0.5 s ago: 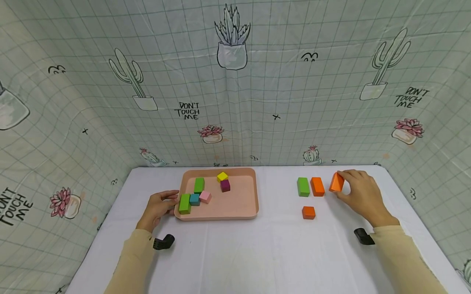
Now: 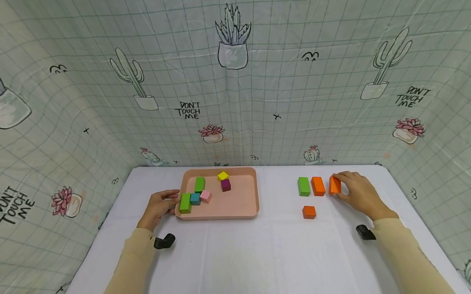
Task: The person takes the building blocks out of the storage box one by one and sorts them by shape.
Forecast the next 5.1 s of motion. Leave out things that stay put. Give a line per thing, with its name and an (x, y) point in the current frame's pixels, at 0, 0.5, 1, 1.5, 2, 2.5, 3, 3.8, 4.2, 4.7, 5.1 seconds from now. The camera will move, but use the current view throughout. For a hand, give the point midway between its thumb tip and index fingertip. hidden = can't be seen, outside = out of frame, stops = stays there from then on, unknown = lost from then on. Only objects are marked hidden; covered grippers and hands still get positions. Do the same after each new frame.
right hand: (334, 185) (332, 187) (332, 187) (315, 180) (287, 183) (268, 186) (256, 187) (238, 187) (233, 186) (229, 185) (228, 185)

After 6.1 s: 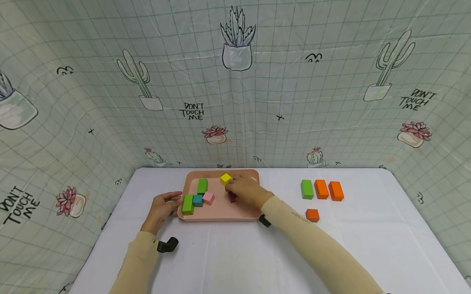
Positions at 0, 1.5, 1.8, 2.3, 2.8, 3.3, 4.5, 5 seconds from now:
purple cube: (232, 195) (271, 183) (285, 186) (310, 193) (327, 204) (328, 212) stops
right hand: (232, 194) (272, 182) (286, 185) (311, 192) (327, 203) (329, 211) (326, 213) (309, 194)

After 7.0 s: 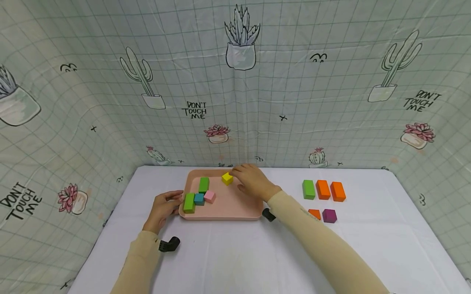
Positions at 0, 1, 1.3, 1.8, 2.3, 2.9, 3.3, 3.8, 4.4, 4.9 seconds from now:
yellow cube: (227, 178) (227, 179) (227, 178) (230, 182) (233, 185) (242, 181) (255, 176) (272, 178) (303, 185) (329, 194)
right hand: (235, 180) (231, 180) (231, 181) (233, 182) (236, 184) (244, 180) (257, 177) (274, 179) (304, 186) (330, 196)

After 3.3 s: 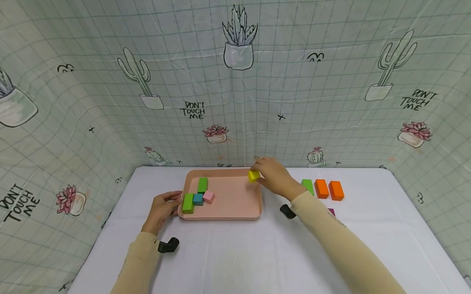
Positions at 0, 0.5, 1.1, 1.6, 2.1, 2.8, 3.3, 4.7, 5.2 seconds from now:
yellow cube: (254, 176) (271, 178) (301, 184) (327, 193) (342, 205) (344, 214) stops
right hand: (256, 176) (273, 178) (303, 185) (329, 195) (343, 207) (343, 215) (342, 215) (279, 201) (252, 197)

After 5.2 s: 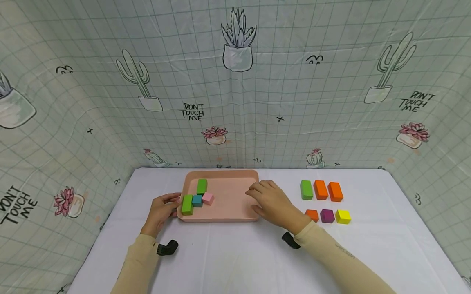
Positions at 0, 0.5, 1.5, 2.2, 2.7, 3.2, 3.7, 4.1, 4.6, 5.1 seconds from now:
pink cube: (208, 198) (208, 198) (208, 198) (208, 198) (207, 199) (208, 200) (213, 202) (218, 201) (238, 190) (265, 185)
right hand: (251, 199) (230, 199) (212, 194) (210, 195) (211, 198) (211, 198) (214, 197) (223, 198) (239, 191) (266, 187)

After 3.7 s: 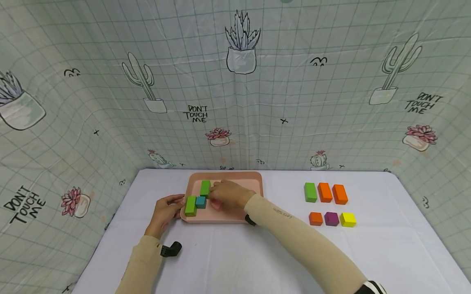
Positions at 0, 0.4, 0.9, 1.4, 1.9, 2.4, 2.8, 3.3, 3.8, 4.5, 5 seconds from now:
pink cube: (216, 203) (221, 203) (242, 191) (269, 187) (296, 192) (328, 196) (349, 203) (364, 214) (365, 220) stops
right hand: (218, 199) (226, 200) (242, 192) (270, 188) (298, 191) (328, 197) (349, 204) (363, 214) (363, 220) (356, 215) (328, 207)

